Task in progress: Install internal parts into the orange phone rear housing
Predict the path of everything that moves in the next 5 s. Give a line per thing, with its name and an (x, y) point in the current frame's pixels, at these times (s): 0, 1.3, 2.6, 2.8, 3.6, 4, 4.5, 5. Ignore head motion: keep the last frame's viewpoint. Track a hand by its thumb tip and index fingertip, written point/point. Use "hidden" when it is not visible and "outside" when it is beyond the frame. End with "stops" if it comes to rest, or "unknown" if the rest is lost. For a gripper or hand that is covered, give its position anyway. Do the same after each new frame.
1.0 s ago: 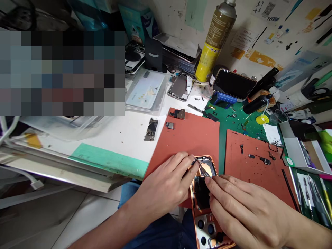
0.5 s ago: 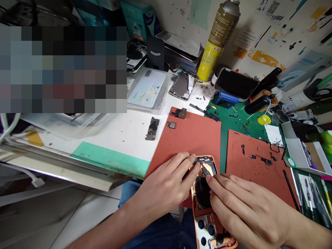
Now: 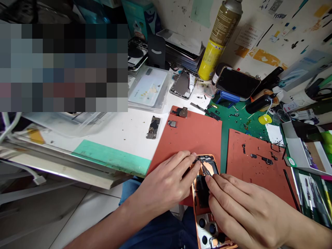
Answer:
silver precision screwdriver with red cap: (209, 176) (208, 181) stops
left hand: (192, 174)/(199, 162) (195, 175)/(200, 164) (196, 174)/(199, 165) (198, 177)/(199, 165) stops
right hand: (225, 222)/(207, 200) (211, 218)/(199, 199) (208, 220)/(201, 201) (207, 220)/(200, 201) (208, 218)/(198, 197) (208, 217)/(202, 199) (206, 217)/(201, 200) (207, 215)/(200, 197)

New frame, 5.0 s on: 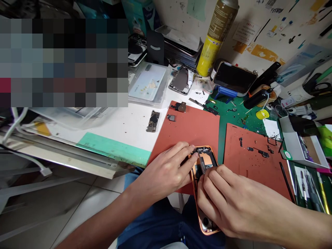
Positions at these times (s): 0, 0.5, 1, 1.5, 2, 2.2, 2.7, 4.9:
silver precision screwdriver with red cap: (204, 170) (204, 170) (204, 170) (204, 169) (205, 170) (204, 168) (205, 170) (266, 213)
left hand: (195, 168)/(197, 157) (194, 167)/(198, 157) (196, 168)/(198, 157) (196, 167)/(197, 157) (196, 167)/(197, 156) (195, 166)/(197, 156) (196, 168)/(197, 156) (190, 167)/(207, 151)
right hand: (204, 201)/(198, 184) (202, 200)/(200, 187) (202, 204)/(200, 190) (204, 202)/(199, 185) (204, 200)/(198, 184) (204, 201)/(198, 185) (205, 199)/(198, 183) (272, 208)/(257, 198)

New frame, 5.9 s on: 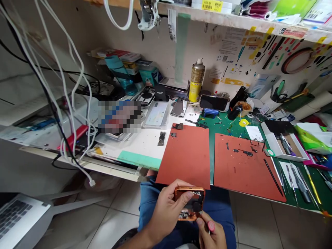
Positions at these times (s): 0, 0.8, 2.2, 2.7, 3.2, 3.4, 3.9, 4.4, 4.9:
orange phone rear housing: (189, 203) (197, 227) (199, 171) (201, 173) stops
silver precision screwdriver with red cap: hidden hidden (227, 196) (248, 200) (232, 164) (226, 152) (204, 159) (202, 156) (202, 155)
left hand: (192, 190)/(193, 191) (198, 230)/(206, 225) (184, 170)/(194, 154) (191, 166)/(200, 154) (189, 167)/(201, 156) (190, 169)/(201, 157) (191, 169)/(200, 157) (190, 167)/(199, 157) (188, 166)/(199, 157)

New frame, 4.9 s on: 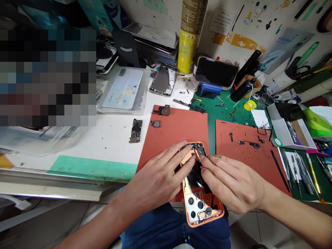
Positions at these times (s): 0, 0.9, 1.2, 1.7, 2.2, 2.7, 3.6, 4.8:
silver precision screwdriver with red cap: (202, 158) (200, 159) (199, 160) (202, 167) (202, 165) (201, 168) stops
left hand: (180, 170)/(195, 156) (180, 172)/(195, 157) (180, 171)/(194, 157) (182, 172)/(194, 156) (183, 171)/(194, 157) (182, 172)/(194, 157) (185, 170)/(195, 154) (189, 171)/(196, 154)
right hand: (216, 187)/(201, 173) (211, 187)/(198, 172) (204, 195)/(192, 175) (198, 189)/(193, 178) (203, 190)/(196, 180) (202, 191)/(194, 181) (201, 190)/(195, 180) (204, 193)/(195, 181)

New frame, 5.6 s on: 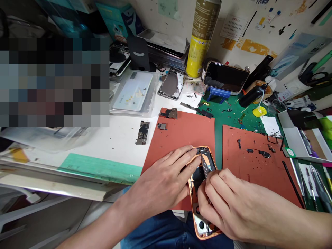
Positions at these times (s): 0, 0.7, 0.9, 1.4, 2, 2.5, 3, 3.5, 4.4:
orange phone rear housing: (205, 192) (206, 192) (206, 191) (206, 191) (205, 191) (206, 192) (206, 192) (206, 192) (205, 185)
right hand: (208, 204)/(197, 188) (209, 203)/(199, 185) (208, 204)/(198, 186) (206, 204)/(196, 185) (205, 201)/(195, 182) (205, 201)/(195, 182) (205, 201)/(195, 182) (205, 201)/(194, 182) (205, 195)/(201, 184)

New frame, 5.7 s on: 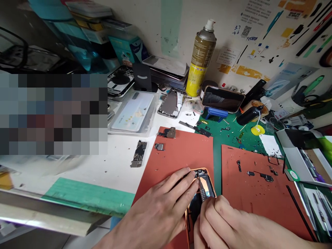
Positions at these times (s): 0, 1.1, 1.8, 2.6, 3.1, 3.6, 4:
orange phone rear housing: (203, 212) (203, 212) (203, 213) (210, 225) (215, 228) (218, 227) (220, 225)
silver precision screwdriver with red cap: (204, 197) (205, 200) (204, 198) (261, 209) (257, 210) stops
left hand: (190, 203)/(199, 184) (192, 204)/(199, 182) (184, 202)/(198, 183) (182, 195)/(202, 183) (186, 198)/(207, 184) (190, 198)/(204, 184) (188, 195)/(202, 183)
right hand: (211, 226)/(200, 226) (204, 222)/(195, 219) (201, 222)/(196, 221) (260, 211)/(266, 208) (256, 213)/(262, 212) stops

